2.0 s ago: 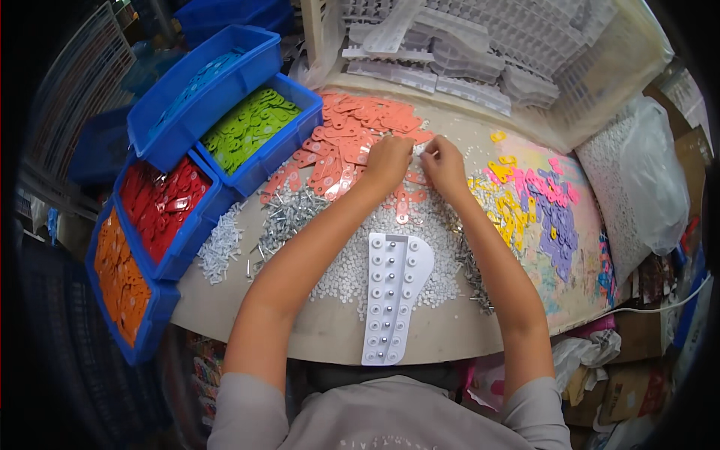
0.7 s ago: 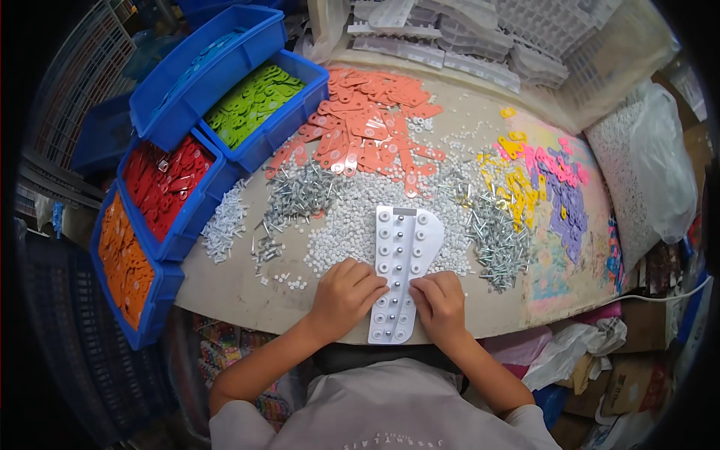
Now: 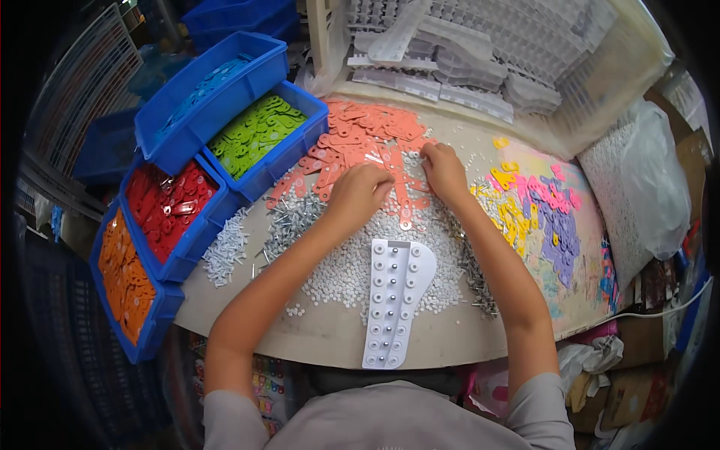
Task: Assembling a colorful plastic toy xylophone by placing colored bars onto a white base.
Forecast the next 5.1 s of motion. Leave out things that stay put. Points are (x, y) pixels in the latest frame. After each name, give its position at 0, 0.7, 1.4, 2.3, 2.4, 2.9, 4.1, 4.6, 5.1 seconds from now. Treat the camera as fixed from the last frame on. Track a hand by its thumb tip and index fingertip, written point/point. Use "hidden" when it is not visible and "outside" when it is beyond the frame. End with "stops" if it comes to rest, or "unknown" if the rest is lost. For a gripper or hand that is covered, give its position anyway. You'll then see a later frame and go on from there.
left hand: (390, 187)/(388, 183) (407, 161)/(401, 160) (370, 331)/(372, 323) (366, 319)/(365, 315) (354, 289)/(354, 285) (409, 160)/(401, 159) (372, 351)/(372, 346) (372, 350)/(368, 344) (373, 352)/(365, 329)
right hand: (426, 162)/(426, 154) (446, 272)/(447, 267) (405, 334)/(405, 327) (453, 270)/(455, 265) (456, 242)/(457, 237) (424, 153)/(429, 153) (403, 348)/(403, 344) (399, 349)/(401, 344) (424, 160)/(421, 151)

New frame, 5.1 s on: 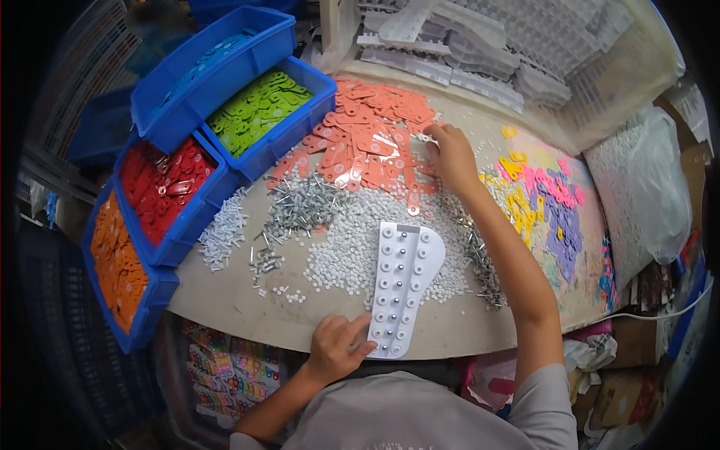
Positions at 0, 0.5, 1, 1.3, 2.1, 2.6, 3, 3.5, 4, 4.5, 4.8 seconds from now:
white xylophone base: (401, 287) (401, 287) (401, 287) (401, 287) (401, 287) (401, 287) (401, 287) (397, 286) (389, 285) (478, 290) (474, 297)
pile of small white plastic washers: (357, 245) (357, 245) (357, 245) (357, 245) (357, 245) (357, 245) (357, 245) (357, 245) (357, 245) (370, 243) (360, 226)
left hand: (375, 341)/(368, 318) (373, 336)/(368, 318) (395, 353)/(390, 339) (365, 352)/(367, 346) (374, 348)/(377, 340) (374, 351)/(378, 345) (377, 349)/(380, 341) (339, 322)/(338, 317) (345, 317)/(346, 306) (426, 323)/(443, 296) (411, 258)/(422, 242)
right hand: (432, 145)/(429, 136) (436, 136)/(433, 131) (402, 348)/(399, 341) (411, 347)/(411, 341) (401, 347)/(401, 342) (400, 346)/(400, 339) (397, 346)/(401, 339) (421, 294)/(417, 297) (412, 284)/(409, 298) (501, 296)/(487, 301) (496, 306)/(484, 315)

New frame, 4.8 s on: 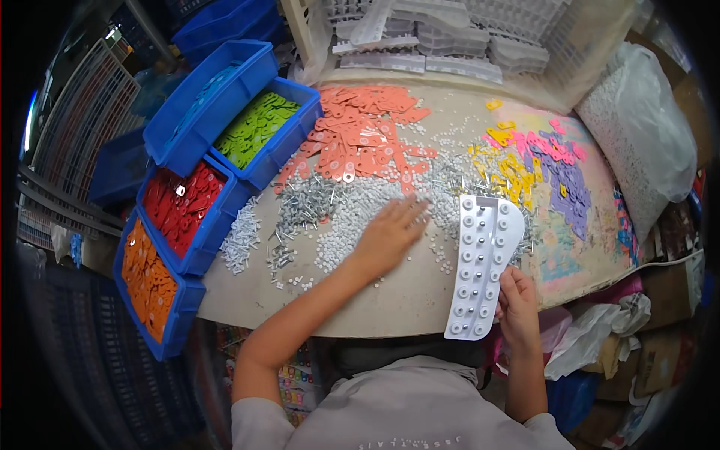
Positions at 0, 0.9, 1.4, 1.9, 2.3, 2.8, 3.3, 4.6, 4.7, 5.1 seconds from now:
white xylophone base: (480, 264) (413, 265) stops
red xylophone bar: hidden hidden hidden hidden hidden (206, 199) (207, 173) (414, 268) (415, 269) (422, 264)
orange xylophone bar: hidden hidden hidden hidden hidden hidden hidden (153, 309) (152, 305) (179, 285)
left hand: (417, 238)/(425, 221) (332, 225)/(330, 219) (349, 200)/(341, 194) (204, 250)/(201, 244) (162, 314)/(159, 308) (163, 299)/(162, 294) (172, 297)/(171, 299) (149, 304)/(154, 308) (144, 301)/(150, 304) (171, 281)/(167, 262)
right hand: (505, 270)/(495, 282) (433, 269)/(431, 284) (440, 274)/(437, 275) (451, 262)/(454, 272) (216, 202)/(211, 197) (217, 192)/(219, 190) (212, 168)/(214, 169) (415, 281)/(417, 267) (418, 280)/(420, 266) (425, 276)/(427, 266)

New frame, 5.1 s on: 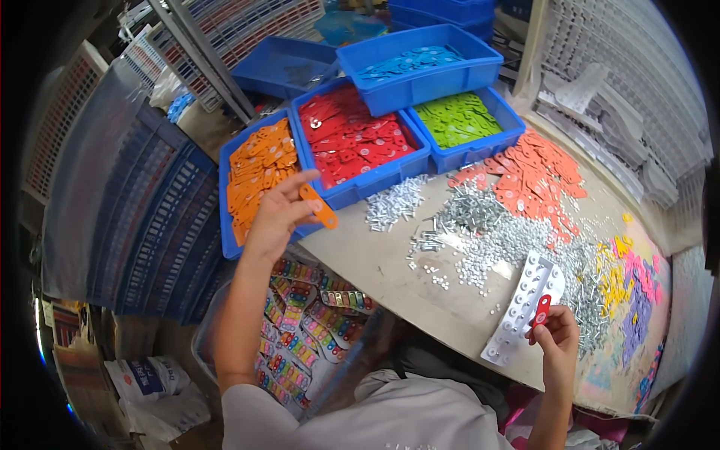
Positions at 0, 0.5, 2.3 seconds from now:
red xylophone bar: (541, 314) (541, 327) (566, 329)
orange xylophone bar: (317, 206) (415, 231) (573, 318)
left hand: (313, 198)/(316, 178) (397, 219)/(407, 212) (233, 192)/(230, 192)
right hand: (538, 325)/(543, 318) (541, 331)/(543, 329) (567, 335)/(566, 336)

